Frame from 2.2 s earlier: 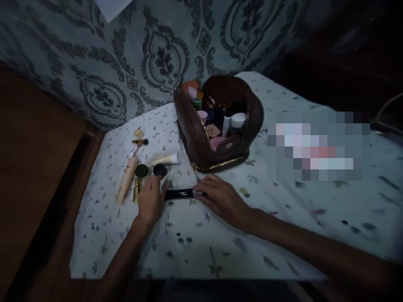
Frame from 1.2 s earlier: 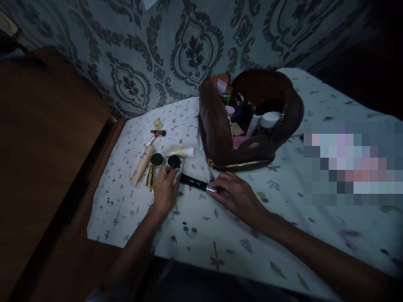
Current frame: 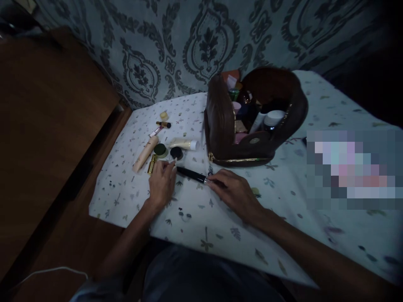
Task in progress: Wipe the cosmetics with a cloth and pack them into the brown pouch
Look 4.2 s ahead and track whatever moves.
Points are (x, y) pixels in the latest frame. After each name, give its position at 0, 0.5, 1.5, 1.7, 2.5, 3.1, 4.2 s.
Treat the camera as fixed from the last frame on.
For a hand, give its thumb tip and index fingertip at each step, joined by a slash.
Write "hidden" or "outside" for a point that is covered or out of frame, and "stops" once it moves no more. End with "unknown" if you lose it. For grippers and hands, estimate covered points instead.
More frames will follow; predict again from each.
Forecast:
black cosmetic tube with silver band: (195, 176) (187, 177) (196, 177) (193, 174) (195, 178) (190, 175) (193, 168)
white wiping cloth: (171, 165) (200, 181) (181, 170) (168, 164) (177, 173) (206, 183) (208, 176)
left hand: (176, 170)/(178, 163) (197, 181)/(199, 173) (182, 173)/(184, 165) (171, 169)/(174, 163) (177, 174)/(177, 169) (191, 188)/(204, 180) (206, 183)/(208, 171)

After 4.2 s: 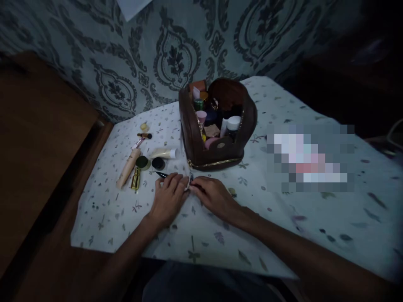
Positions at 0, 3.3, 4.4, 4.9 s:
white wiping cloth: (188, 184) (186, 144) (188, 144) (183, 147)
left hand: (186, 190)/(187, 179) (186, 145)/(197, 131) (185, 145)/(200, 130) (178, 153)/(191, 133)

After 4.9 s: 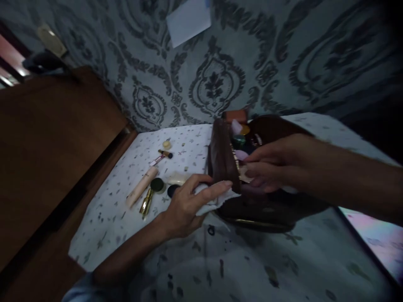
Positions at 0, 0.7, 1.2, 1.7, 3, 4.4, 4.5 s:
white wiping cloth: (211, 199) (155, 198) (185, 182) (202, 281) (152, 234) (192, 252) (179, 240)
pale yellow tube with white cap: (177, 179) (177, 179) (183, 180) (215, 264) (181, 246) (178, 239) (185, 248)
left hand: (202, 202)/(227, 186) (155, 187)/(159, 176) (179, 186)/(195, 174) (224, 254)/(217, 250) (158, 220)/(158, 208) (192, 252)/(194, 249) (183, 242)/(186, 241)
right hand: (245, 165)/(241, 176) (227, 281)/(210, 279) (210, 254)/(201, 251) outside/(190, 247) (197, 263)/(193, 241) (199, 261)/(201, 257) (196, 263)/(199, 257)

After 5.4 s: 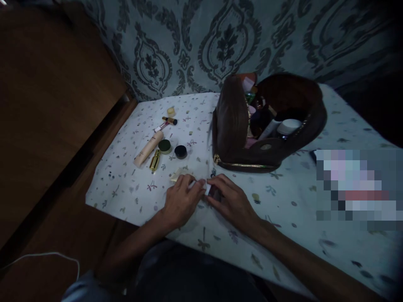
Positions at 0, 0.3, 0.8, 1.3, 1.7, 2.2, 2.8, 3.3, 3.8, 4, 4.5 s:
white wiping cloth: (194, 185) (174, 174) (192, 182) (182, 170) (183, 165) (203, 187) (180, 166) (196, 179) (180, 162) (183, 161) (198, 169)
pale yellow tube with white cap: (189, 182) (194, 183) (193, 180) (197, 180) (200, 180) (199, 176) (199, 177) (198, 176) (202, 177) (203, 177) (207, 177)
left hand: (202, 188)/(204, 182) (181, 175)/(182, 172) (193, 180)/(195, 178) (188, 170)/(190, 165) (185, 166)/(187, 164) (199, 180)/(203, 174) (179, 166)/(183, 166) (194, 183)/(203, 173) (182, 166)/(186, 156) (184, 164)/(188, 154) (195, 174)/(203, 162)
right hand: (206, 193)/(204, 184) (206, 193)/(203, 183) (207, 191)/(208, 186) (209, 187)/(207, 183) (207, 191)/(204, 179) (211, 190)/(210, 183) (211, 189)/(208, 179) (211, 188)/(211, 186) (214, 186)/(208, 177) (212, 188)/(208, 176) (216, 186)/(213, 181)

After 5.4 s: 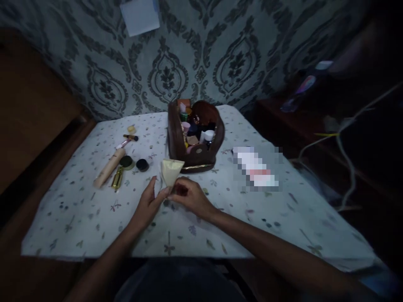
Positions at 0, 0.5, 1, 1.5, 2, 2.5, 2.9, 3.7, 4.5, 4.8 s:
white wiping cloth: (157, 187) (147, 188) (164, 194) (145, 200) (154, 192) (146, 180) (145, 169) (119, 188) (113, 205) (127, 176)
pale yellow tube with white cap: (171, 173) (157, 198) (168, 199) (159, 201) (159, 205) (144, 199) (144, 189) (135, 192) (131, 197) (135, 181)
left hand: (167, 186)/(166, 177) (150, 185)/(152, 186) (165, 198)/(161, 192) (152, 212)/(151, 192) (153, 210)/(161, 189) (141, 186)/(146, 182) (145, 173)/(142, 171) (122, 170)/(118, 176) (129, 170)/(126, 181) (126, 172)/(132, 166)
right hand: (167, 195)/(171, 190) (162, 200)/(158, 192) (163, 200)/(168, 199) (162, 206)/(160, 196) (151, 212)/(160, 218) (131, 200)/(139, 209) (135, 191)/(142, 189) (133, 179)/(134, 176) (126, 203)/(131, 197) (130, 182)/(137, 178)

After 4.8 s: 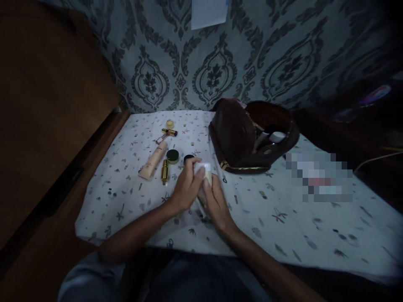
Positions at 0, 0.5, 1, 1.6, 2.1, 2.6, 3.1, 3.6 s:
white wiping cloth: (198, 170) (203, 180) (187, 191) (193, 194) (212, 198) (185, 186) (202, 200) (202, 209)
pale yellow tube with white cap: (206, 177) (205, 188) (201, 200) (203, 200) (201, 196) (201, 195) (207, 205) (239, 198)
left hand: (201, 166)/(200, 161) (211, 192)/(213, 169) (196, 197)/(194, 185) (200, 192)/(195, 192) (214, 208)/(217, 193) (180, 188)/(189, 184) (212, 215)/(210, 202) (235, 205)/(226, 191)
right hand: (205, 178)/(199, 174) (213, 178)/(207, 166) (214, 207)/(210, 196) (215, 209)/(219, 188) (216, 205)/(216, 198) (214, 204)/(213, 194) (220, 212)/(212, 202) (266, 208)/(263, 191)

